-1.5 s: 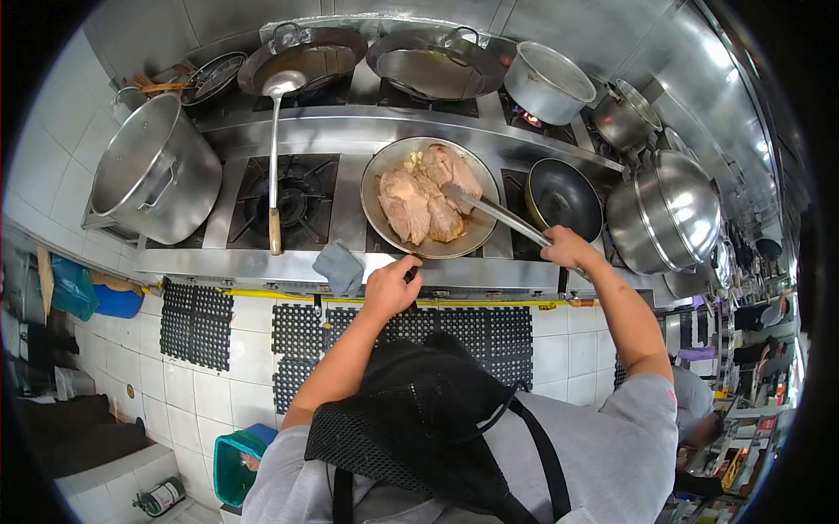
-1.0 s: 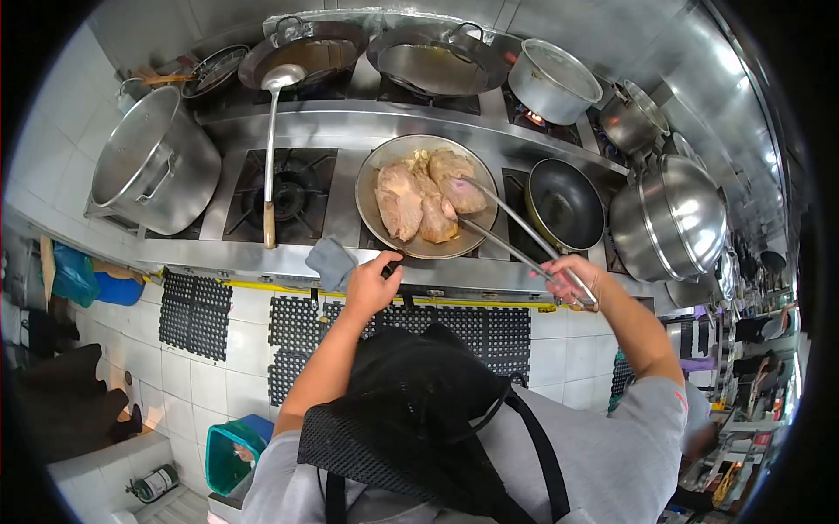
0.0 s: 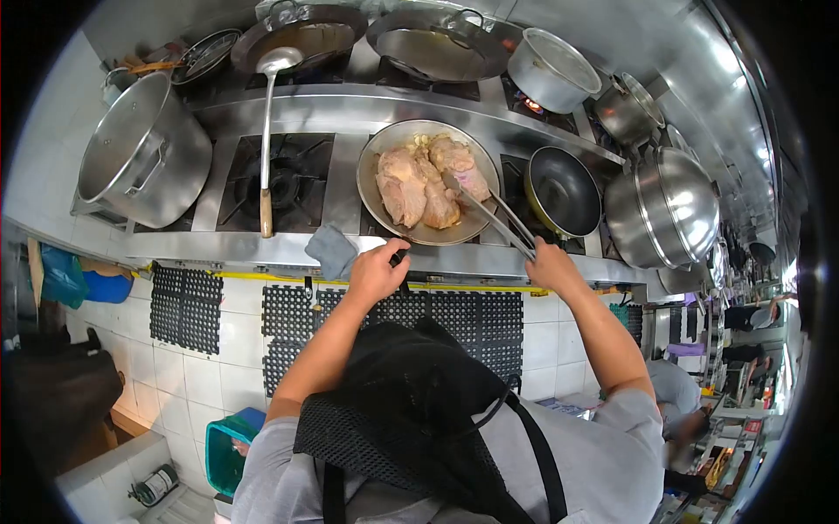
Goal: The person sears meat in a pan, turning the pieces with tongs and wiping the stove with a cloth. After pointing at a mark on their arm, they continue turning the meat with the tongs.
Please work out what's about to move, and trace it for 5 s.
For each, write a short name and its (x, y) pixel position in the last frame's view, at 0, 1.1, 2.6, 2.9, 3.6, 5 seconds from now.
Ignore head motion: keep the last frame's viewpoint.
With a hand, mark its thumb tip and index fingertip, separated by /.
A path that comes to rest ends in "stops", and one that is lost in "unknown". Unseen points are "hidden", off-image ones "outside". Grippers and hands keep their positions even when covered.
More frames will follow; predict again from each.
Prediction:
long metal tongs: (505, 223) (506, 270) (500, 276) (518, 258) (517, 224) (480, 242)
oblong piece of meat: (459, 168) (471, 184) (468, 181) (468, 181) (453, 164) (452, 169)
right hand: (530, 260)/(540, 246) (525, 279)/(490, 278) (513, 323)/(531, 302) (526, 303)/(550, 282) (539, 254)/(552, 223) (505, 277)/(519, 245)

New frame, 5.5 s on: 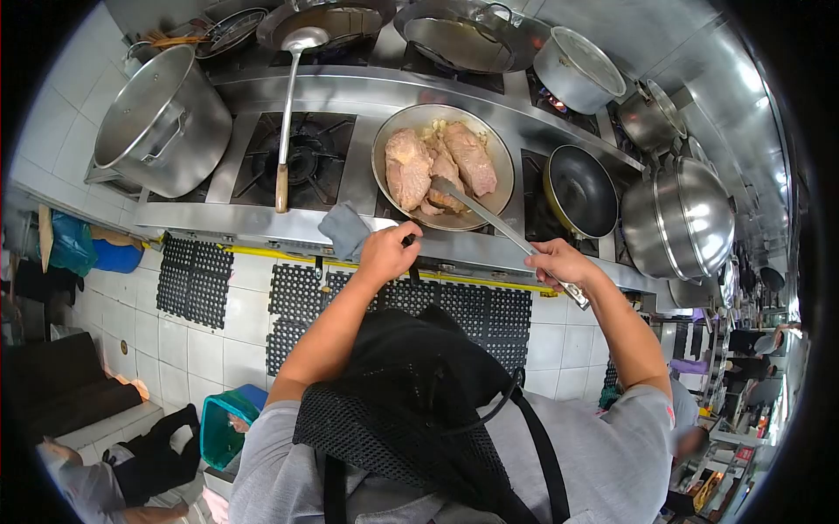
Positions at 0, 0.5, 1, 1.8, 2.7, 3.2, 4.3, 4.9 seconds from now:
long metal tongs: (509, 233) (496, 244) (491, 266) (500, 255) (482, 250) (477, 232) (469, 237) (476, 259)
left hand: (418, 239)/(417, 230) (406, 237)/(407, 226) (405, 233)/(405, 223) (411, 239)/(414, 230) (413, 241)/(416, 230) (413, 239)/(416, 230) (425, 245)/(420, 228) (413, 239)/(395, 224)
right hand: (527, 259)/(524, 252) (520, 258)/(498, 268) (517, 271)/(478, 271) (522, 298)/(530, 274) (501, 283)/(494, 276) (493, 256)/(488, 258) (490, 261)/(482, 266) (512, 276)/(467, 286)

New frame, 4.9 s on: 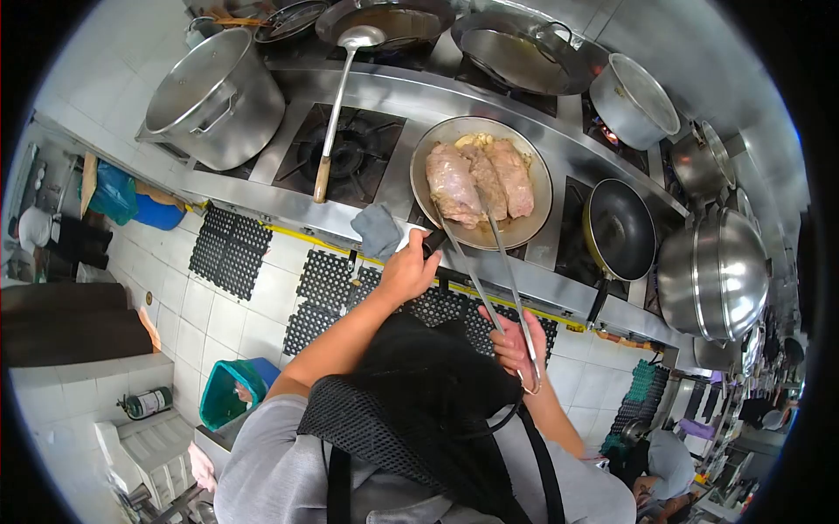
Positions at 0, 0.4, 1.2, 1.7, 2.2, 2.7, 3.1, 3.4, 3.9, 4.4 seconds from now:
long metal tongs: (496, 282) (507, 280) (510, 267) (493, 237) (485, 261) (484, 250) (498, 262) (510, 268) (504, 288) (528, 283)
right hand: (529, 305)/(481, 307) (522, 336)/(526, 304) (528, 315)/(547, 263) (527, 283)/(526, 241) (491, 320)/(516, 282) (493, 300)/(520, 255) (512, 300)/(504, 287) (533, 297)/(506, 295) (539, 309)/(490, 312) (541, 345)/(565, 301)

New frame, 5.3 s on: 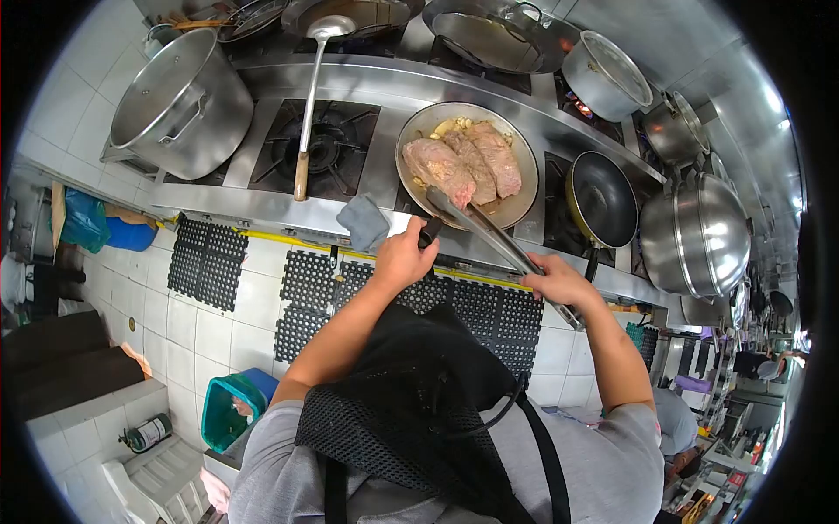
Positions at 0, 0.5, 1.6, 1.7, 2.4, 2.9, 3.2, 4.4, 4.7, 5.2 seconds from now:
long metal tongs: (507, 252) (534, 269) (524, 243) (540, 232) (534, 248) (455, 306) (482, 352) (517, 392) (517, 397) (500, 356)
left hand: (434, 239)/(421, 221) (432, 238)/(420, 223) (389, 340)/(379, 339) (371, 348)/(363, 350) (338, 371)/(335, 375) (341, 381)/(341, 390) (340, 386)/(337, 393) (286, 464)/(261, 468) (277, 462)/(252, 467) (280, 469)/(266, 471)
right hand: (521, 277)/(518, 265) (554, 305)/(546, 280) (534, 293)/(542, 266) (546, 283)/(556, 258) (540, 293)/(555, 266) (461, 374)/(481, 349) (484, 398)/(493, 391) (511, 412)/(513, 422) (514, 417)/(520, 420) (503, 385)/(510, 381)

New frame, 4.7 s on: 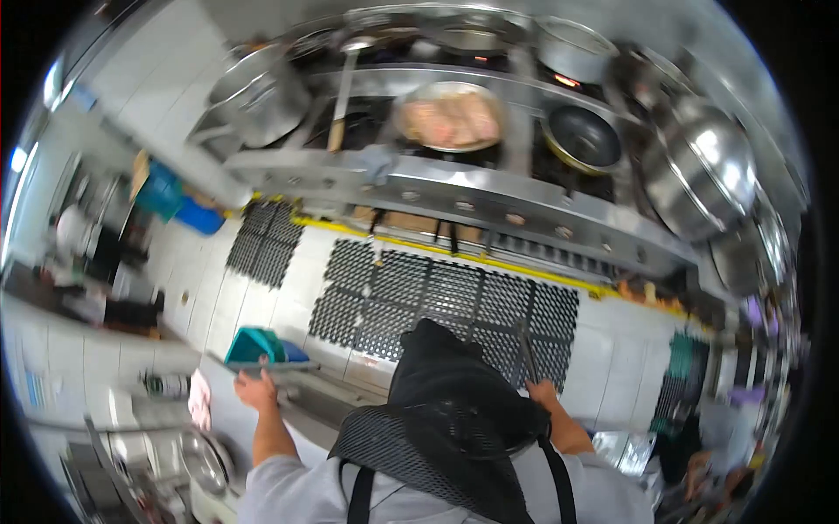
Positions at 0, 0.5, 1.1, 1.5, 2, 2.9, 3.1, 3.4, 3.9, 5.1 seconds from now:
long metal tongs: (530, 356) (521, 328) (510, 350) (513, 354) (505, 343) (508, 331) (506, 338) (513, 351) (507, 344) (504, 352)
right hand: (526, 379)/(535, 388) (523, 360)/(533, 361) (508, 378)/(523, 379) (511, 381)/(525, 383) (507, 368)/(520, 371) (509, 360)/(522, 362) (509, 366)/(523, 369) (510, 376)/(525, 379) (506, 370)/(521, 379) (503, 377)/(519, 380)

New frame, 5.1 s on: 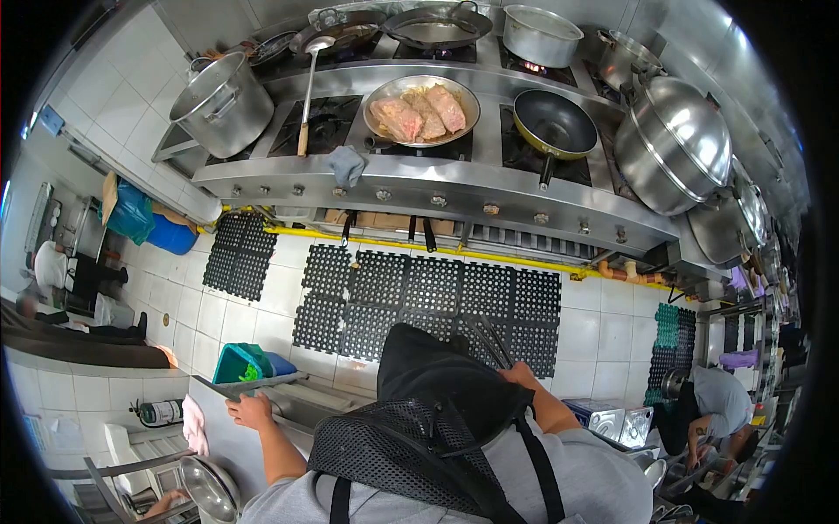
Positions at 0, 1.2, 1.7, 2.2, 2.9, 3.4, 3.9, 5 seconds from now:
long metal tongs: (493, 343) (488, 325) (517, 356) (488, 311) (453, 277) (478, 303) (520, 351) (557, 338)
grey-blue cloth: (346, 165) (346, 165) (346, 165) (348, 162) (269, 167) (368, 168) (462, 177) (497, 175)
left hand: (258, 393)/(244, 396) (270, 372)/(254, 369) (343, 233)/(333, 215) (359, 174)/(350, 151) (275, 169)/(268, 159) (369, 179)/(372, 161) (468, 191)/(474, 169) (510, 190)/(515, 171)
right hand: (495, 368)/(512, 370) (497, 357)/(508, 360) (512, 371)/(518, 384) (479, 333)/(484, 348) (446, 298)/(455, 312) (463, 328)/(475, 345) (509, 372)/(517, 387) (544, 354)/(537, 375)

